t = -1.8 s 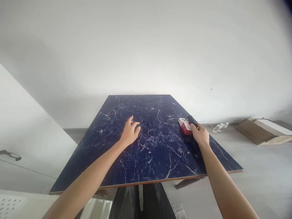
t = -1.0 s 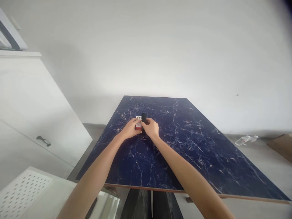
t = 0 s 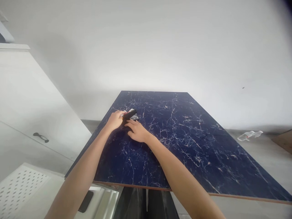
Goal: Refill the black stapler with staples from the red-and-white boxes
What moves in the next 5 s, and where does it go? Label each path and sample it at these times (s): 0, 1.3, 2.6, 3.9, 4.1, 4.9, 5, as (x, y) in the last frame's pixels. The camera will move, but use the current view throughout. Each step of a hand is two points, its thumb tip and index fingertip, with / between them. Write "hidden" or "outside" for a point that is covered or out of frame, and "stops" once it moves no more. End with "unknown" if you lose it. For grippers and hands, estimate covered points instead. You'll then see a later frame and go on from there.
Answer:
left hand: (121, 115)/(126, 112) (119, 115)/(121, 112) (116, 113)/(117, 111) (121, 119)/(123, 117) (121, 118)/(122, 116) (123, 120)/(123, 114) (122, 121)/(123, 115)
right hand: (129, 132)/(124, 127) (138, 123)/(137, 114) (148, 119)/(144, 114) (137, 120)/(135, 116) (138, 119)/(136, 115) (151, 116)/(149, 115) (145, 121)/(142, 121)

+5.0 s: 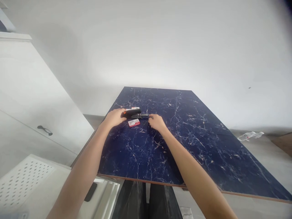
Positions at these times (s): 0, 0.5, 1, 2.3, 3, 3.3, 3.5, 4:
red-and-white staple box: (134, 123) (134, 123) (127, 123) (139, 114) (139, 116) (143, 117) (142, 117) (141, 113)
left hand: (126, 118)/(127, 112) (126, 118)/(127, 112) (125, 128)/(124, 123) (135, 116)/(137, 110) (138, 116)/(138, 114) (141, 117)/(141, 114) (140, 116)/(141, 114) (137, 114)/(138, 111)
right hand: (149, 118)/(146, 118) (139, 120)/(140, 114) (145, 122)/(144, 119) (152, 115)/(151, 113) (148, 115)/(148, 114) (150, 115)/(152, 115) (152, 114)/(150, 112) (148, 116)/(146, 111)

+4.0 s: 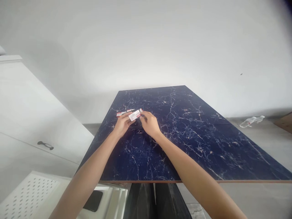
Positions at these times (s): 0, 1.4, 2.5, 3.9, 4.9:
red-and-white staple box: (135, 115) (127, 127) (129, 126) (155, 135) (155, 135)
red-and-white staple box: (120, 114) (119, 114) (112, 114) hidden (143, 135)
red-and-white staple box: (130, 110) (130, 110) (130, 110) (130, 110) (141, 115)
left hand: (131, 117)/(131, 113) (117, 113)/(119, 113) (107, 112)/(109, 112) (124, 122)/(123, 112) (129, 121)/(130, 117)
right hand: (142, 117)/(140, 113) (141, 122)/(138, 122) (135, 129)/(133, 129) (140, 117)/(134, 106) (142, 118)/(135, 115)

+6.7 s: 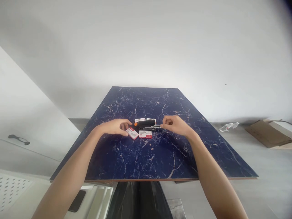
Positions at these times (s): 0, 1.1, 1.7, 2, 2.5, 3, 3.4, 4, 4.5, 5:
red-and-white staple box: (146, 134) (147, 124) (145, 124) (143, 123) (142, 122) (136, 122) (138, 123) (136, 117) (140, 119) (145, 125)
red-and-white staple box: (132, 133) (138, 137) stops
silver strip of staples: hidden hidden hidden hidden hidden hidden hidden (147, 121) (157, 121) hidden
left hand: (129, 133)/(133, 126) (136, 129)/(134, 127) (141, 125)/(142, 121) (140, 122)/(139, 121) (137, 120)/(139, 119) (133, 116)/(135, 116) (135, 116)/(137, 115) (132, 112)/(133, 110) (135, 114)/(135, 113) (141, 122)/(143, 120)
right hand: (161, 126)/(163, 127) (153, 127)/(151, 122) (149, 126)/(153, 124) (152, 122)/(151, 116) (156, 123)/(152, 121) (142, 131)/(142, 130) (143, 132)/(143, 131) (150, 122)/(150, 126) (156, 119)/(155, 122) (153, 127)/(156, 128)

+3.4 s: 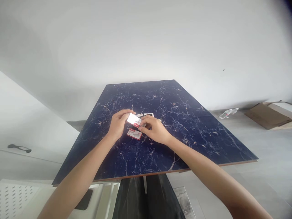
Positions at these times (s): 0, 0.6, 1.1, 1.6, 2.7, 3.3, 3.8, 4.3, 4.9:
red-and-white staple box: (134, 120) (132, 114) (136, 115) (141, 121) (150, 129) stops
silver strip of staples: hidden (142, 117) (153, 116) hidden (161, 111) (156, 114) (156, 120) stops
left hand: (130, 114)/(132, 112) (127, 110)/(128, 108) (130, 112)/(130, 110) (136, 119)/(138, 116) (146, 129)/(148, 127) (138, 121)/(140, 117) (138, 120)/(140, 118) (138, 121)/(140, 119) (133, 118)/(134, 115)
right hand: (140, 128)/(140, 128) (146, 118)/(146, 122) (151, 114)/(152, 117) (149, 123)/(152, 123) (159, 111)/(158, 109) (157, 117)/(158, 115) (157, 121)/(155, 119) (156, 122)/(155, 120) (161, 119)/(160, 117)

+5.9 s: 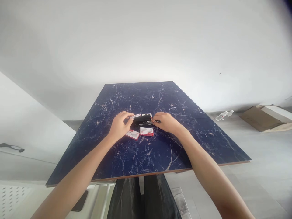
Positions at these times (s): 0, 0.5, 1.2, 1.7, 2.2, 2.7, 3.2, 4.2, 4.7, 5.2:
red-and-white staple box: (146, 131) (146, 131) (146, 131) (149, 132) (150, 134) (150, 134) (150, 134) (153, 134) (149, 130) (122, 118)
red-and-white staple box: (133, 134) (133, 134) (133, 134) (133, 134) (133, 134) (133, 134) (136, 138) (135, 116) (134, 125) (123, 125)
red-and-white staple box: (137, 115) (137, 115) (137, 115) (137, 115) (137, 115) (137, 115) (137, 115) (138, 119) (136, 128) hidden
left hand: (132, 119)/(134, 117) (131, 119)/(134, 116) (139, 128)/(141, 125) (143, 133)/(145, 134) (131, 123)/(133, 116) (132, 126)/(133, 118) (137, 138)/(141, 128) (135, 123)/(137, 117) (137, 132)/(140, 121) (137, 133)/(137, 113)
right hand: (154, 122)/(152, 124) (155, 120)/(153, 118) (153, 122)/(151, 119) (153, 123)/(152, 120) (161, 120)/(161, 119) (149, 127)/(152, 127) (150, 129)/(158, 130) (153, 139)/(155, 132) (150, 136)/(152, 129) (139, 126)/(140, 119)

